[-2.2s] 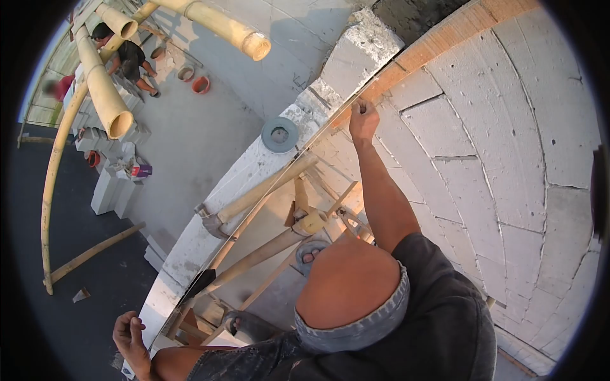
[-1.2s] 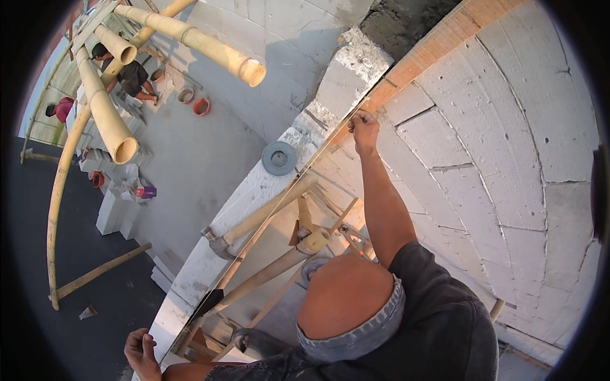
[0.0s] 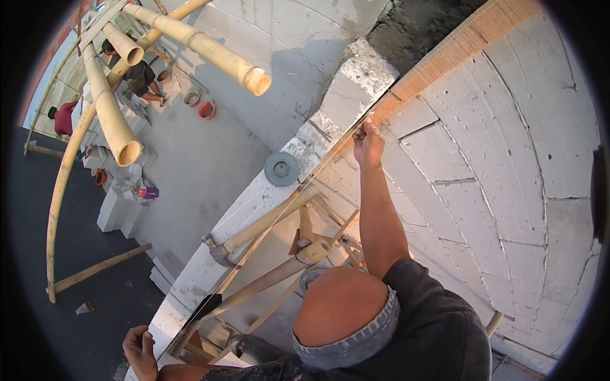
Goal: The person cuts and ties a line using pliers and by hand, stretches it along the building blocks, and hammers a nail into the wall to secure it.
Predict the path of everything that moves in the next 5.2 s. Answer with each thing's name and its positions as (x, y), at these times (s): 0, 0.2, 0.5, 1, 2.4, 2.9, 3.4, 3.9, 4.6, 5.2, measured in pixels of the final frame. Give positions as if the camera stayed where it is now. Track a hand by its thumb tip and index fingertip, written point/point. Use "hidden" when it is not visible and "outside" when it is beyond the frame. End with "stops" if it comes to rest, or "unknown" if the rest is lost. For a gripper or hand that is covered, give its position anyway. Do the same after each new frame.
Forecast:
thin white string line: (281, 213) (276, 227) (243, 259) hidden hidden hidden hidden hidden hidden hidden
left hand: (147, 332)/(147, 332) (147, 331)/(147, 331) (143, 344)/(142, 340) (132, 368)/(131, 362) outside outside stops
right hand: (367, 118)/(362, 118) (368, 116)/(361, 122) (367, 109)/(364, 122) (366, 154)/(367, 170) outside outside outside outside outside outside

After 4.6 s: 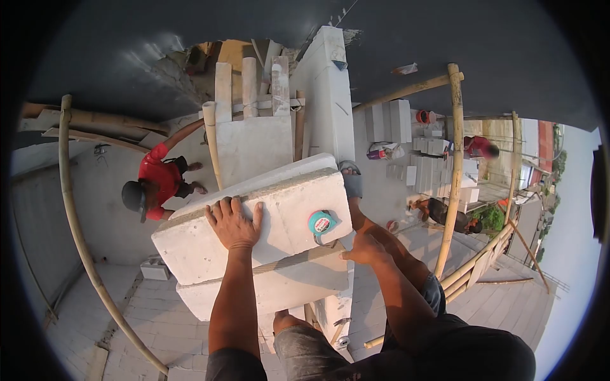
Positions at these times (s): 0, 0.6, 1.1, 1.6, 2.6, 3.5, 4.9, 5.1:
thin white string line: (343, 13) (346, 37) (348, 57) (344, 80) (367, 93) (384, 97) (368, 97) (363, 97)
small blue-grey plumb bob: (339, 65) (339, 65) (346, 74) (369, 130) (378, 135) (389, 138) (369, 127) (367, 126)
left hand: (259, 205)/(237, 201) (257, 191)/(240, 191) (257, 188)/(242, 188) (255, 192)/(238, 192) (257, 193)/(239, 193) (254, 194)/(235, 195) stops
right hand: (344, 249)/(356, 236) (351, 77)/(358, 66) (346, 78)/(348, 75) (374, 135)/(361, 135) (376, 139)/(374, 140) (386, 141)/(385, 143) (359, 126)/(366, 132) (357, 125)/(363, 131)

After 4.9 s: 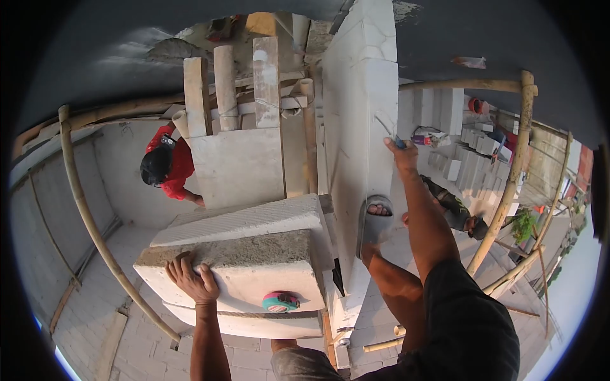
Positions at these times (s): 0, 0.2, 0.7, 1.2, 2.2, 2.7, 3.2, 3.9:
thin white string line: (391, 124) (387, 123) (384, 123) (377, 120) (368, 116) (368, 116) (368, 117) (363, 103)
small blue-grey plumb bob: (399, 144) (397, 142) (394, 141) (388, 139) (378, 136) (378, 135) (379, 136) (384, 136)
right hand: (384, 141)/(395, 148) (381, 138)/(391, 147) (379, 137)/(389, 145) (373, 135)/(383, 142) (362, 131)/(373, 140) (361, 132)/(372, 141) (362, 132)/(374, 142) (366, 130)/(377, 134)

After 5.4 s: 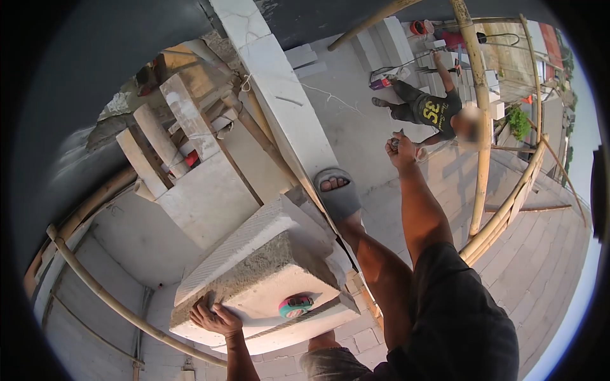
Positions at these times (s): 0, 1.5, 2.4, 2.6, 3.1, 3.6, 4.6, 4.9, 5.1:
thin white string line: (334, 97) (339, 72) (336, 95) (342, 87) (344, 78) (302, 31) (305, 117) (298, 113) (298, 110)
right hand: (393, 132)/(394, 134) (401, 132)/(401, 139) (395, 128)/(396, 136) (393, 127)/(393, 133) (401, 123)/(415, 122) (267, 71)/(257, 53) (228, 18)/(230, 16) (217, 17)/(222, 16) (217, 9)/(221, 8)

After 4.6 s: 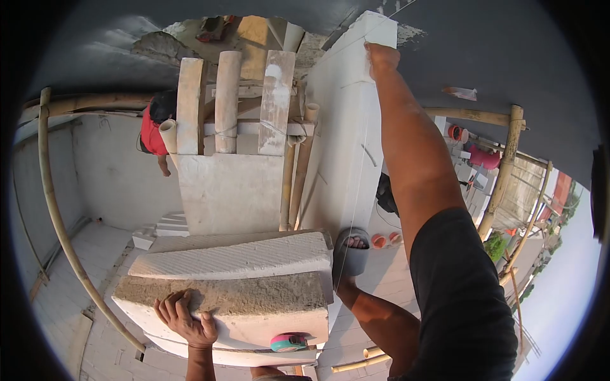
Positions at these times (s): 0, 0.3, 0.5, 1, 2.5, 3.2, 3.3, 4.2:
thin white string line: (360, 171) (358, 166) (361, 165) (368, 163) (384, 159) (383, 165) (383, 167) (370, 206)
right hand: (367, 45)/(370, 45) (362, 37)/(364, 40) (369, 32)/(371, 33) (386, 18)/(385, 17) outside outside outside (382, 292)/(387, 284)

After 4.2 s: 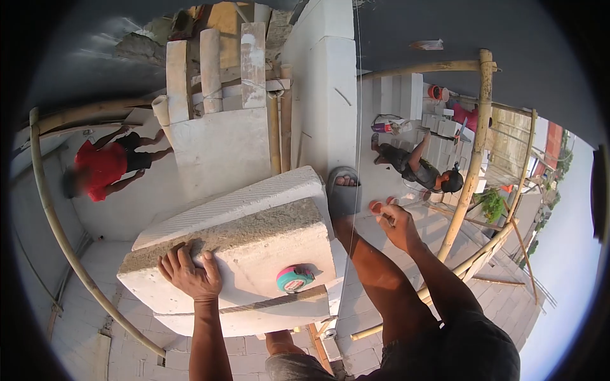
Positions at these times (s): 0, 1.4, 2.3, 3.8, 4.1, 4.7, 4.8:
left hand: (207, 250)/(189, 246) (218, 290)/(171, 277) (238, 334)/(200, 313) (239, 332)/(202, 313) (248, 328)/(216, 318) (297, 311)/(274, 299) (297, 311)/(275, 300)
right hand: (380, 219)/(384, 211) (295, 319)/(332, 294) (295, 315)/(330, 292) (297, 319)/(332, 293) (298, 318)/(334, 293) (311, 340)/(339, 331) (304, 340)/(314, 332)

